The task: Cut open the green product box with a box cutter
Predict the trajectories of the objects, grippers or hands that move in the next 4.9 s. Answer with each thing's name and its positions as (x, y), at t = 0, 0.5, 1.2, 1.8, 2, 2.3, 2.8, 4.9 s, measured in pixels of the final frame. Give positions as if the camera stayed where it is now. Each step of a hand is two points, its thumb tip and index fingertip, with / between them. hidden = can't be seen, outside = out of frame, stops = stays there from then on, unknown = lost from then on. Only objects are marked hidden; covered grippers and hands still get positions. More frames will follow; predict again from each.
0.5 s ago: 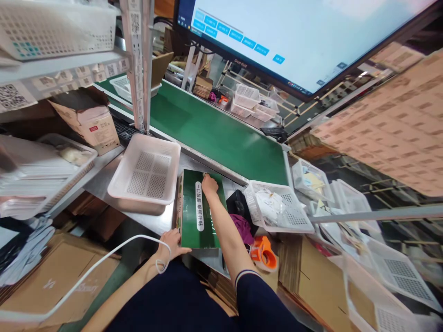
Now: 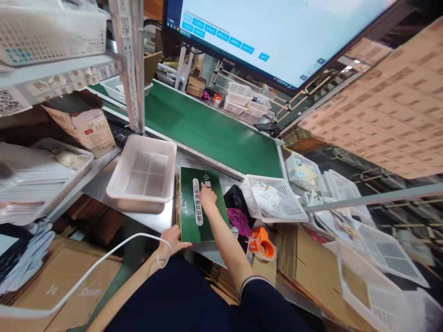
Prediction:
green product box: (199, 205) (201, 205) (206, 204) (210, 202) (209, 202) (207, 205) (193, 204) (187, 197)
small box cutter: (204, 185) (210, 249) (204, 246) (200, 244) (205, 245) (239, 256) (216, 170) hidden
white paper label: hidden hidden (197, 224) (198, 230) (198, 230) (193, 221) (166, 207) hidden
left hand: (189, 243)/(179, 241) (186, 239)/(175, 234) (197, 238)/(192, 234) (199, 241)/(192, 241) (198, 241)/(191, 241) (200, 240)/(195, 235) (173, 226)/(165, 218) (146, 199)/(146, 208)
right hand: (200, 191)/(203, 187) (211, 262)/(208, 249) (208, 254)/(200, 243) (204, 253)/(197, 242) (209, 252)/(202, 242) (239, 254)/(233, 245) (216, 172)/(214, 173) (178, 224)/(176, 215)

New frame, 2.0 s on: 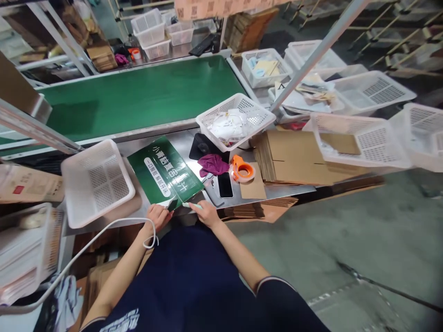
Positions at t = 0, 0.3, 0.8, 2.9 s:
green product box: (165, 172) (166, 175) (159, 182) (149, 181)
small box cutter: (191, 206) (217, 196) (160, 138) hidden
white paper label: (168, 202) (161, 198) (133, 203) hidden
left hand: (171, 211)/(167, 215) (175, 209)/(170, 207) (147, 214)/(139, 212) (109, 210)/(119, 215)
right hand: (197, 209)/(188, 205) (215, 195)/(211, 190) (161, 140)/(162, 141) (159, 206)/(153, 201)

